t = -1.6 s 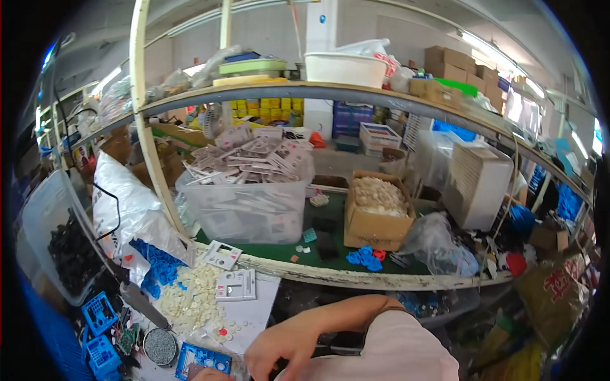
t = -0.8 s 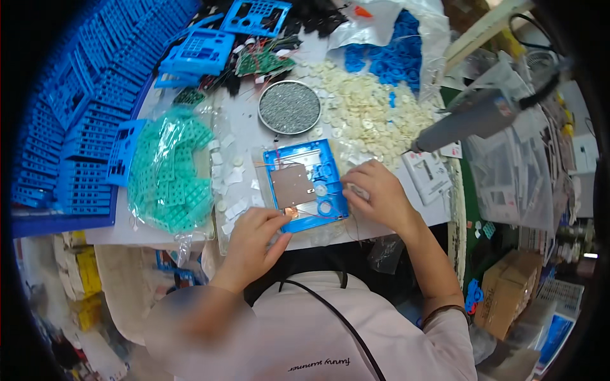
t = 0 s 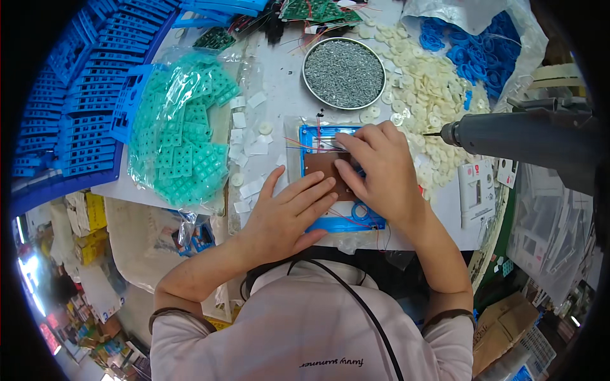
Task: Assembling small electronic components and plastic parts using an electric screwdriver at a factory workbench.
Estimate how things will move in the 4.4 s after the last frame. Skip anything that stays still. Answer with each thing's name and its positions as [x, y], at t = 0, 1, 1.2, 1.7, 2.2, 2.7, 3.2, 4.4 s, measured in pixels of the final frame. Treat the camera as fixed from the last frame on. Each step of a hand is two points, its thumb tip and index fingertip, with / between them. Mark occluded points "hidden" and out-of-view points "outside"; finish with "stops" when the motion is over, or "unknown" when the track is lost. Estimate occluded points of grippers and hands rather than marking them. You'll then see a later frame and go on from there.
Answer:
left hand: [319, 233]/[333, 198] [321, 130]/[320, 121] [333, 154]/[333, 146] [335, 158]/[334, 151] [331, 161]/[333, 156] [332, 164]/[334, 161] [330, 165]/[330, 162] [329, 158]/[327, 151]
right hand: [348, 164]/[345, 144] [383, 169]/[375, 153] [382, 167]/[376, 155] [383, 205]/[383, 196] [359, 189]/[357, 150] [373, 190]/[363, 149] [408, 209]/[395, 177] [527, 111]/[526, 102]

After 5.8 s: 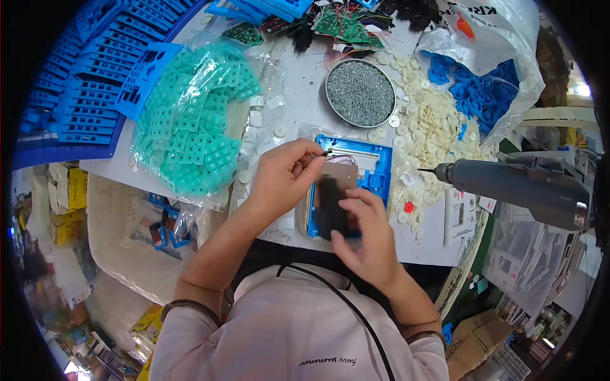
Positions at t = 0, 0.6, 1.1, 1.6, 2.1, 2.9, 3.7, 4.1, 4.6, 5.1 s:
black plastic module: [331, 208] [359, 174] [390, 186] [354, 182] [355, 188] [361, 191] [364, 190] [361, 192] [359, 189] [365, 190]
left hand: [318, 162]/[316, 153] [332, 169]/[329, 162] [327, 154]/[327, 150] [313, 168]/[310, 164] [337, 179]/[342, 170] [336, 191]/[340, 178] [332, 210]/[342, 181] [340, 202]/[346, 178] [339, 178]/[339, 173] [339, 183]/[342, 171]
right hand: [335, 234]/[342, 203] [371, 201]/[378, 159] [400, 202]/[412, 171] [367, 200]/[378, 170] [363, 202]/[369, 178] [364, 203]/[368, 178] [360, 197]/[368, 177] [358, 209]/[365, 175] stops

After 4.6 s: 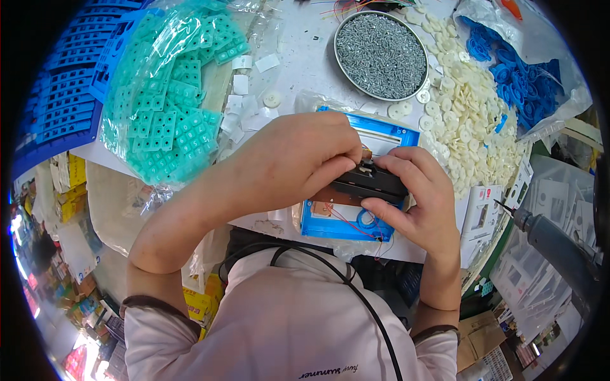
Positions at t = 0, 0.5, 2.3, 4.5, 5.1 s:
grey electric screwdriver: [562, 257] [562, 257] [562, 257] [527, 306] [561, 220]
left hand: [345, 167]/[346, 161] [345, 174]/[350, 158] [353, 160]/[345, 160] [379, 215]/[386, 213] [358, 146]/[356, 138]
right hand: [367, 202]/[382, 163] [366, 201]/[380, 162] [368, 203]/[376, 163] [497, 359]/[546, 288] [455, 257]/[531, 242]

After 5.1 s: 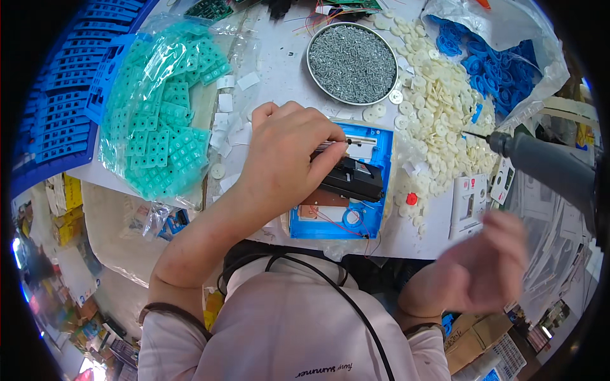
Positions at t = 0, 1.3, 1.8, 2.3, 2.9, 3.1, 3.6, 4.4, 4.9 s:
left hand: [336, 150]/[333, 143] [336, 158]/[329, 153] [331, 161]/[323, 155] [332, 163]/[330, 156] [331, 164]/[329, 158] [330, 166]/[328, 158] [332, 165]/[326, 160] [334, 163]/[328, 155] [338, 159]/[328, 154]
right hand: [434, 241]/[507, 216] [355, 202]/[361, 166] [358, 198]/[353, 169] [360, 200]/[353, 170] [367, 203]/[353, 171] [368, 203]/[352, 173] [368, 202]/[353, 171] [365, 199]/[360, 163] [364, 195]/[361, 161]

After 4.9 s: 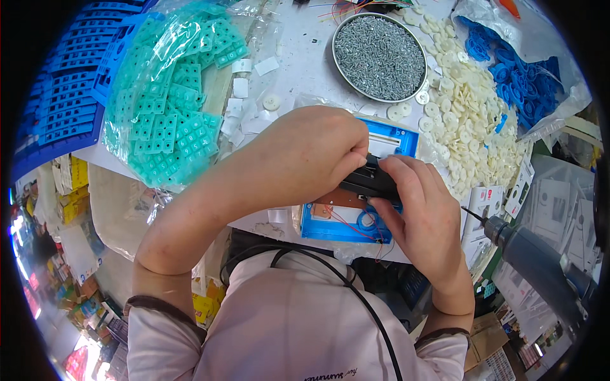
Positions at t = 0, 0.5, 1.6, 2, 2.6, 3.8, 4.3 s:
black plastic module: [369, 181] [365, 180] [373, 183] [366, 187] [383, 178] stops
grey electric screwdriver: [541, 267] [541, 267] [541, 267] [541, 267] [541, 267] [522, 282] [519, 295]
left hand: [359, 158]/[348, 151] [357, 161]/[346, 153] [363, 164]/[354, 156] [368, 144]/[358, 138] [383, 78]/[379, 71] [370, 221]/[378, 207] [353, 222]/[360, 186]

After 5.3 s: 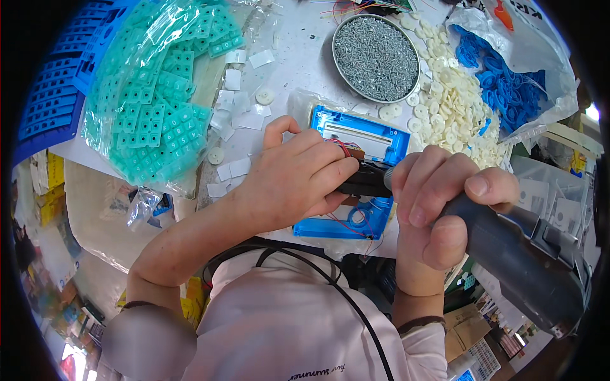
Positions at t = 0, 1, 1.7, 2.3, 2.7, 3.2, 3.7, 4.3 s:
black plastic module: [365, 180] [367, 179] [365, 148] [363, 136] [380, 140] stops
grey electric screwdriver: [496, 243] [505, 236] [564, 224] [564, 224] [564, 224] [545, 237] [517, 258] [518, 247]
left hand: [332, 201]/[355, 167] [337, 194]/[355, 167] [335, 169]/[341, 113] [339, 179]/[358, 133] [369, 77]/[370, 66] [399, 111]/[391, 101] [382, 192]/[394, 187] [388, 185]/[403, 174]
right hand: [442, 252]/[481, 180] [438, 271]/[491, 136] [392, 159]/[390, 134] [382, 156]/[386, 131] [522, 253]/[535, 126] [504, 272]/[583, 179] [507, 304]/[546, 231] [524, 271]/[553, 205]

